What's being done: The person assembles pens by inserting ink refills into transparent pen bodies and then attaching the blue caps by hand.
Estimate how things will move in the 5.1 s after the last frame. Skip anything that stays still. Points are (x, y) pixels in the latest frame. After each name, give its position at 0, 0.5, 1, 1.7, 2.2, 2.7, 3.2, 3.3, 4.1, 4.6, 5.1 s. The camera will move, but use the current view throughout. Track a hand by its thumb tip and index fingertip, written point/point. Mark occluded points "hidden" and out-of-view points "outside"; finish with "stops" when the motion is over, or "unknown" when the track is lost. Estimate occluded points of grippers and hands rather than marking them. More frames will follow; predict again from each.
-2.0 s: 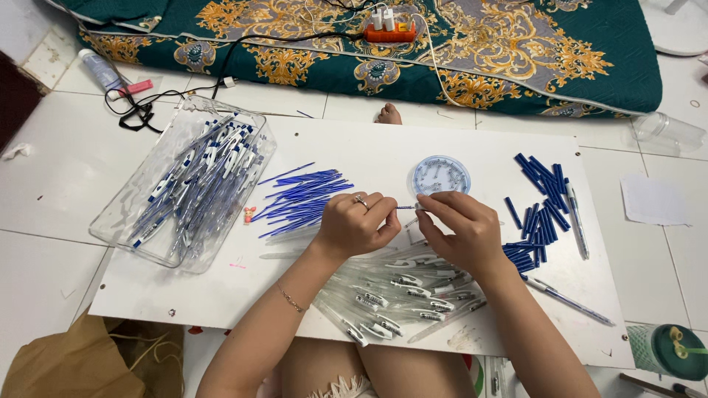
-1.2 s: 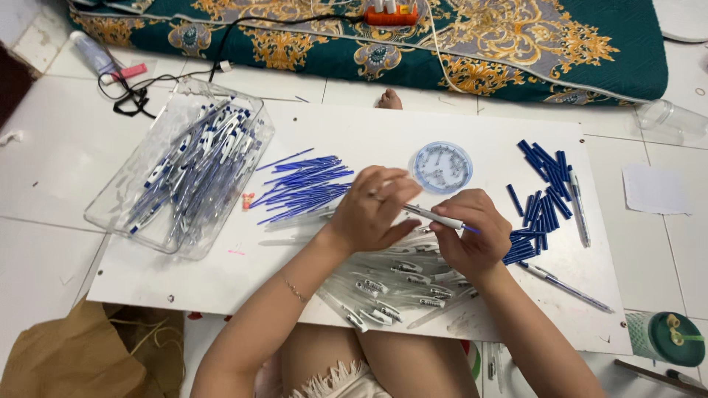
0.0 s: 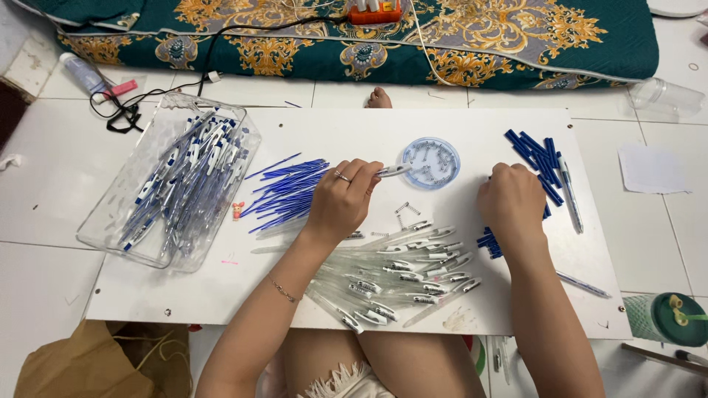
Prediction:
dark blue pen cap: hidden (442, 165) (439, 167) (440, 166) (439, 168) (429, 168) (425, 173) hidden hidden hidden hidden
left hand: (378, 174)/(379, 167) (383, 174)/(384, 170) (381, 174)/(384, 168) (381, 172)/(383, 167) (386, 176)/(386, 169) (380, 175)/(380, 170) (379, 174)/(382, 172) (382, 177)/(385, 174) (213, 131)/(217, 125) (289, 159)/(291, 152) (337, 185)/(331, 188)
right hand: (494, 188)/(500, 188) (459, 165)/(459, 154) (458, 165)/(460, 157) (460, 164)/(461, 158) (459, 165)/(461, 159) (435, 169)/(431, 160) (430, 172)/(424, 170) (423, 176)/(416, 174) (410, 200)/(405, 196) (406, 210)/(402, 205) (405, 206)/(403, 202)

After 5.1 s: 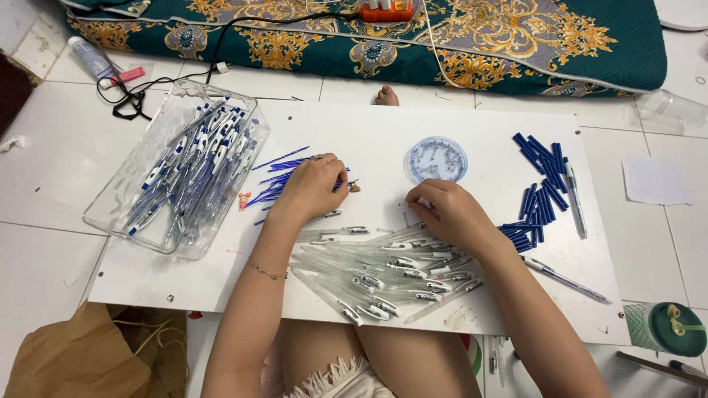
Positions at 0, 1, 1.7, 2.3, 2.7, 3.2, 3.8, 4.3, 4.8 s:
clear pen body with white clip: hidden hidden hidden hidden (395, 233) (398, 234) (401, 234) (456, 192) (437, 196)
left hand: (345, 182)/(339, 185) (385, 192)/(379, 192) (384, 189)/(377, 190) (392, 199)/(388, 195) (380, 184)/(375, 184) (379, 184)/(374, 186) (378, 183)/(372, 185) (381, 184)/(376, 186) (384, 186)/(380, 188)
right hand: (413, 206)/(411, 202) (415, 191)/(411, 186) (417, 187)/(412, 185) (401, 199)/(396, 192) (419, 209)/(414, 202) (429, 237)/(425, 230) (431, 238)/(426, 230) (457, 180)/(455, 172) (422, 192)/(416, 186)

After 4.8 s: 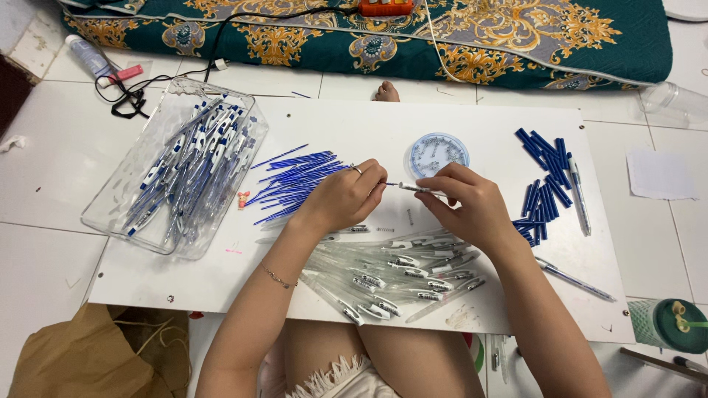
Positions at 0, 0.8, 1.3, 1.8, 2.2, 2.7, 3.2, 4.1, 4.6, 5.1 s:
clear pen body with white clip: (438, 193) (435, 196) (413, 201) (400, 205) (353, 193) (363, 177) (371, 190) (381, 208) (384, 185) (384, 179)
dark blue pen cap: hidden hidden hidden hidden hidden hidden hidden hidden (473, 156) (447, 168)
left hand: (384, 184)/(380, 186) (384, 185)/(378, 187) (387, 197)/(393, 192) (396, 209)/(392, 198) (349, 167)/(360, 169) (328, 143)/(330, 130) (395, 182)/(399, 181) (395, 212)/(389, 205) (398, 183)/(398, 180) (395, 176)/(396, 173)
right hand: (423, 190)/(417, 184) (426, 190)/(420, 188) (409, 198)/(407, 196) (409, 195)/(406, 192) (407, 204)/(409, 195) (407, 197)/(401, 190) (424, 188)/(421, 181) (523, 196)/(532, 190) (471, 157)/(472, 149) (452, 171)/(456, 158)

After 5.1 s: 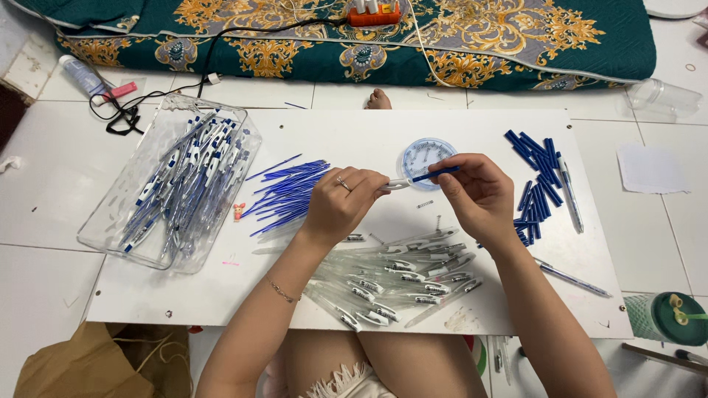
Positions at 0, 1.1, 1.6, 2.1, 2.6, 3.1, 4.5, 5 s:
dark blue pen cap: (435, 174) (411, 183) hidden hidden hidden hidden hidden hidden
thin blue ink refill: hidden hidden hidden hidden (336, 190) (375, 201) (355, 173) (357, 175)
left hand: (384, 183)/(385, 181) (386, 181)/(383, 181) (208, 165)/(191, 160) (335, 195)/(334, 192) (340, 190)/(332, 191) (379, 200)/(370, 199) (361, 176)/(355, 177) (361, 180)/(355, 181)
right hand: (440, 176)/(443, 163) (409, 192)/(400, 162) (425, 209)/(420, 202) (429, 190)/(423, 182) (421, 194)/(415, 191) (417, 188)/(409, 187) (357, 247)/(361, 235) (363, 244)/(366, 228)

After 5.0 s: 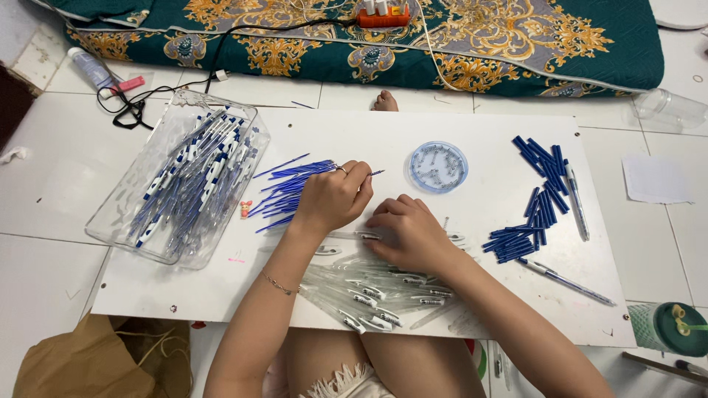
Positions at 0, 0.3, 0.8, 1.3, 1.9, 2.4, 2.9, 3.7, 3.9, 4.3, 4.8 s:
thin blue ink refill: (365, 176) (365, 177) (373, 184) (379, 189) (391, 179) hidden hidden hidden hidden hidden hidden
clear pen body with white clip: (343, 235) (357, 229) (437, 192) (428, 196) (438, 195) (399, 197) (387, 185) stops
dark blue pen cap: hidden hidden hidden hidden hidden hidden hidden hidden hidden (475, 167) (449, 183)
left hand: (369, 181)/(363, 182) (368, 178)/(361, 183) (375, 184)/(367, 192) (379, 190)/(370, 195) (366, 214)/(362, 174) (402, 201)/(407, 188) (383, 182)/(384, 180) (381, 180)/(381, 183) (382, 178)/(380, 184) (382, 180)/(382, 179) (384, 179)/(386, 176)
right hand: (369, 244)/(372, 228) (376, 237)/(374, 226) (415, 189)/(415, 169) (412, 188)/(407, 186) (420, 190)/(417, 185) (416, 204)/(417, 189) (458, 218)/(459, 218) (499, 231)/(491, 231) (493, 215)/(491, 214) (474, 172)/(470, 164) (439, 183)/(438, 172)

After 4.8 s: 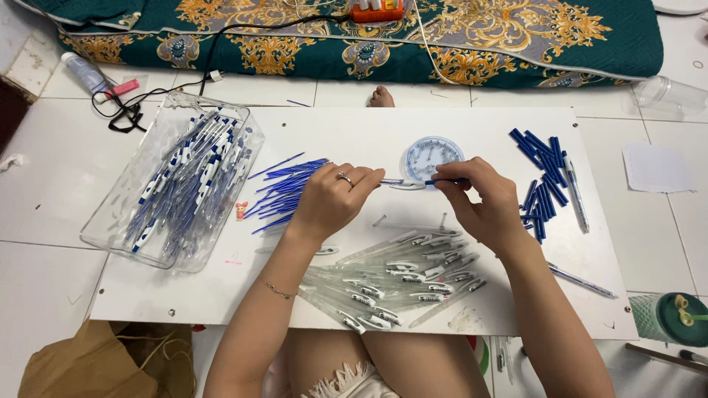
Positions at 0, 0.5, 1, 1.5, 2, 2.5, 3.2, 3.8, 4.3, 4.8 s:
dark blue pen cap: (445, 181) (435, 188) (436, 181) (429, 193) hidden hidden hidden hidden hidden hidden
left hand: (380, 178)/(381, 176) (372, 174)/(383, 174) (366, 170)/(375, 167) (378, 176)/(383, 172) (370, 168)/(373, 168) (194, 165)/(187, 171) (322, 191)/(328, 179) (333, 219)/(333, 214) (327, 202)/(328, 202) (336, 206)/(334, 210)
right hand: (435, 182)/(434, 171) (431, 187)/(429, 172) (439, 181)/(437, 178) (422, 192)/(422, 187) (420, 189)/(417, 182) (419, 210)/(413, 205) (449, 219)/(437, 214) (389, 225)/(385, 216) (383, 223)/(385, 208) (383, 212)/(380, 209)

